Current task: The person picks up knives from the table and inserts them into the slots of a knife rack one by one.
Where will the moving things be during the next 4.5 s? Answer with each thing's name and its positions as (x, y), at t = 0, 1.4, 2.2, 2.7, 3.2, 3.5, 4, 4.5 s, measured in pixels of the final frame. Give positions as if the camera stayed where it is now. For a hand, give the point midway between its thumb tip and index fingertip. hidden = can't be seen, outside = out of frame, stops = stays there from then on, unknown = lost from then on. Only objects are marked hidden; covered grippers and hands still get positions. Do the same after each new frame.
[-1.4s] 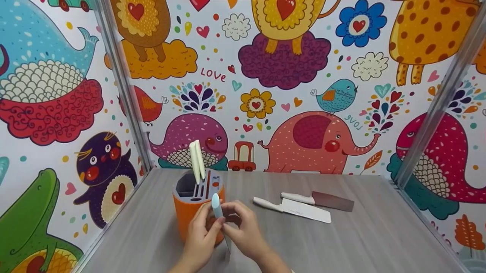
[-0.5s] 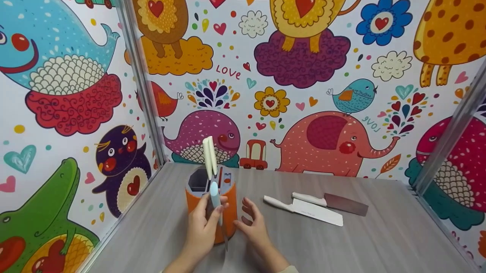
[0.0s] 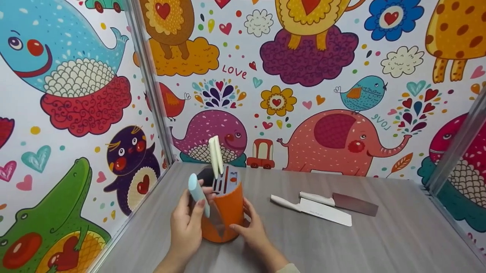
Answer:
knife with light blue handle: (206, 207) (196, 167) (203, 160) (206, 164) (208, 168) stops
left hand: (203, 192) (196, 159) (204, 153) (207, 157) (211, 165) (212, 165) (209, 166) (197, 187)

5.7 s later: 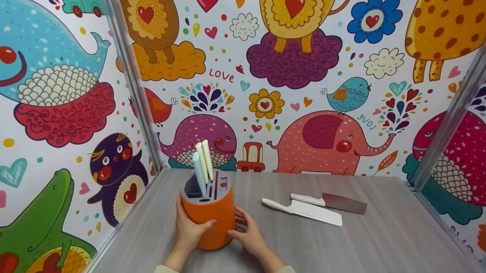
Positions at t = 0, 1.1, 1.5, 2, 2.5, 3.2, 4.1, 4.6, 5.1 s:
all-white cleaver: (304, 211) (305, 211) (304, 211) (305, 216) (306, 218) (303, 215) (289, 203) (286, 201) (274, 201)
left hand: (198, 206) (199, 206) (199, 206) (199, 206) (199, 205) (198, 207) (199, 206) (198, 206) (189, 202)
right hand: (231, 221) (283, 212) (276, 216) (281, 219) (280, 221) (277, 215) (277, 194) (283, 188) (273, 191)

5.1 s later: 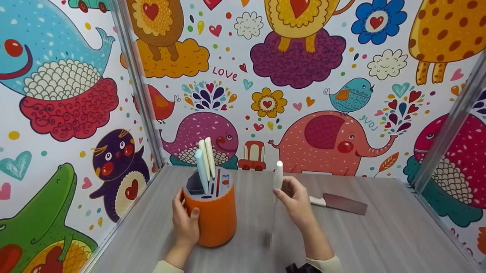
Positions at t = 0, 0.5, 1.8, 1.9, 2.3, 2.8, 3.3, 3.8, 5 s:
all-white cleaver: (276, 199) (260, 207) (228, 225) (227, 225) (223, 218) (215, 202) (210, 185) (196, 164) (209, 154)
left hand: (190, 198) (194, 201) (232, 210) (230, 210) (224, 205) (215, 187) (207, 168) (186, 147) (207, 137)
right hand: (275, 189) (257, 197) (224, 219) (223, 219) (241, 210) (236, 213) (229, 216) stops

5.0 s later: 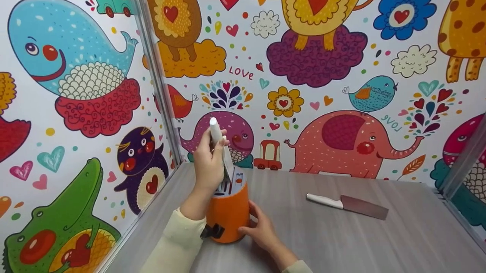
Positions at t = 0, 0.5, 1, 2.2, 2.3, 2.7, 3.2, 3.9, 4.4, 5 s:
all-white cleaver: (223, 152) (228, 153) (233, 155) (231, 164) stops
left hand: (221, 136) (227, 136) (234, 145) (233, 159) (234, 165) (221, 189) (210, 196) (214, 199) stops
right hand: (242, 216) (241, 215) (241, 216) (242, 215) (243, 216) (242, 215) (242, 214) (243, 215) (283, 204) (315, 204)

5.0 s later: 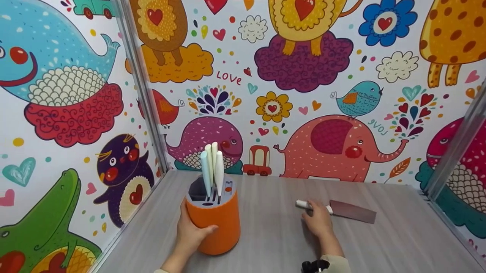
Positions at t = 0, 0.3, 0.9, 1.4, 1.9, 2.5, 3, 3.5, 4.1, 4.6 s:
steel-bladed cleaver with white handle: (336, 209) (333, 212) (334, 218) (332, 229) (323, 223) (313, 210) (287, 213) (257, 229) (236, 243) (221, 232)
left hand: (203, 210) (202, 210) (202, 210) (202, 210) (202, 210) (203, 210) (189, 202) (233, 219) (244, 227) (232, 216)
right hand: (306, 210) (309, 214) (312, 219) (302, 224) (296, 213) (306, 194) (289, 197) (257, 210) (238, 222) (250, 208)

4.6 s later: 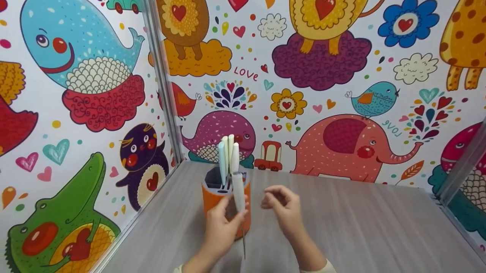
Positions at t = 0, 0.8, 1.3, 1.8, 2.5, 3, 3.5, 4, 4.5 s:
steel-bladed cleaver with white handle: (241, 212) (223, 157) (226, 145) (229, 147) (229, 154) (233, 160) (232, 165) stops
left hand: (246, 203) (222, 145) (227, 132) (228, 133) (231, 144) (234, 156) (234, 162) (235, 167) (235, 171)
right hand: (263, 197) (241, 208) stops

